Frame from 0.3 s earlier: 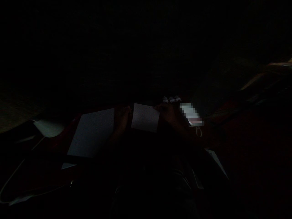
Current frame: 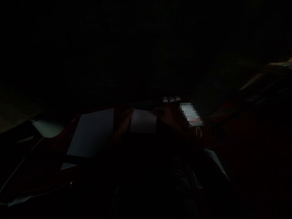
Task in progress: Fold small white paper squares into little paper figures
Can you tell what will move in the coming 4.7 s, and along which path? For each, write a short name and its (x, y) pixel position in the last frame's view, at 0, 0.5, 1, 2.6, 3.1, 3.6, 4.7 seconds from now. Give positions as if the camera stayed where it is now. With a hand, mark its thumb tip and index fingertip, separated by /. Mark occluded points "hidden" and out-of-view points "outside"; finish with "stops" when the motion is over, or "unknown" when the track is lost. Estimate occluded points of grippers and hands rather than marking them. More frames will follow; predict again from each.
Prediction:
small white paper sheet: (144, 121) (142, 122) (144, 119) (136, 116) (135, 114) (135, 115) (142, 107)
dark-handled scissors: hidden hidden hidden hidden hidden (160, 104) (167, 97)
right hand: (149, 112)/(150, 114) (151, 109)/(152, 106) (149, 111)/(151, 111) (160, 108)/(158, 106) unknown

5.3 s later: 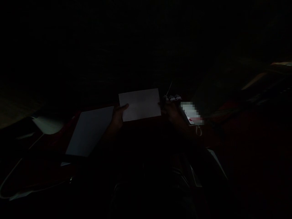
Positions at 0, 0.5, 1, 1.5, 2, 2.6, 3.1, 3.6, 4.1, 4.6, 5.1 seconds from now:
small white paper sheet: (141, 105) (141, 104) (123, 90) (122, 89) (138, 99) (143, 124) (141, 132) (144, 120) (149, 123) (146, 123) (145, 116)
dark-handled scissors: (167, 96) (167, 98) (156, 104) (149, 109) (169, 99) (154, 108) (154, 106) (154, 104) (155, 106) (154, 108) (162, 104)
left hand: (130, 105)/(128, 104) (133, 107)/(129, 105) (119, 98)/(116, 97) (117, 98)/(117, 96) unknown
right hand: (160, 100)/(161, 105) (159, 100)/(159, 105) (151, 111)/(153, 112) (152, 122)/(151, 117) (157, 101)/(159, 102) (152, 117)/(152, 115) (146, 118)/(148, 117) (150, 115)/(151, 113) (149, 115)/(151, 115) (150, 115)/(151, 115) (154, 107)/(155, 110)

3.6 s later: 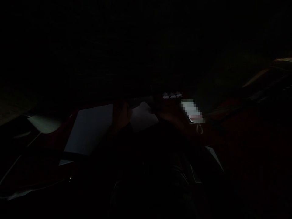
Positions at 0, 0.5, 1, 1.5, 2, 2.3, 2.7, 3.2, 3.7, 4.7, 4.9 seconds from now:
small white paper sheet: (144, 118) (149, 121) (146, 122) (144, 114) (130, 113) (128, 113) (132, 115) (135, 115) (130, 116) stops
dark-handled scissors: (154, 102) (155, 104) (154, 106) (162, 102) (160, 100) (160, 101) (160, 103) stops
left hand: (131, 111)/(129, 108) (140, 113)/(140, 108) (138, 110)/(139, 111) (133, 105)/(132, 105) (122, 101)/(119, 101) (120, 100)/(117, 100) (126, 102)/(124, 102) (131, 109)/(128, 104) (128, 109)/(126, 104) stops
right hand: (149, 113)/(151, 111) (148, 113)/(151, 113) (150, 113)/(151, 114) (154, 105)/(155, 108) (160, 104)/(159, 99) (161, 106)/(159, 100) (159, 107)/(159, 103) (158, 108)/(160, 106) stops

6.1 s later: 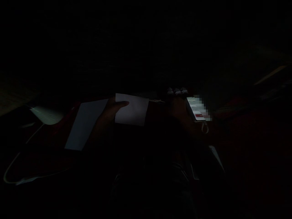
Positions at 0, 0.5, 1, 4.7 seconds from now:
small white paper sheet: (132, 109) (128, 103) (137, 114) (141, 90)
dark-handled scissors: (164, 102) (163, 96) (162, 99) (171, 97)
left hand: (129, 103)/(126, 99) (121, 96)/(119, 94) (131, 102)/(131, 95) unknown
right hand: (163, 105)/(165, 105) (161, 104)/(166, 106) (159, 104)/(161, 105) (161, 94)/(166, 98)

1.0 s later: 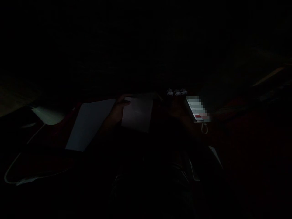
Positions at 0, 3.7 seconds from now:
small white paper sheet: (137, 114) (141, 90)
dark-handled scissors: (162, 100) (171, 98)
right hand: (159, 105)/(161, 106) (161, 95)/(166, 99)

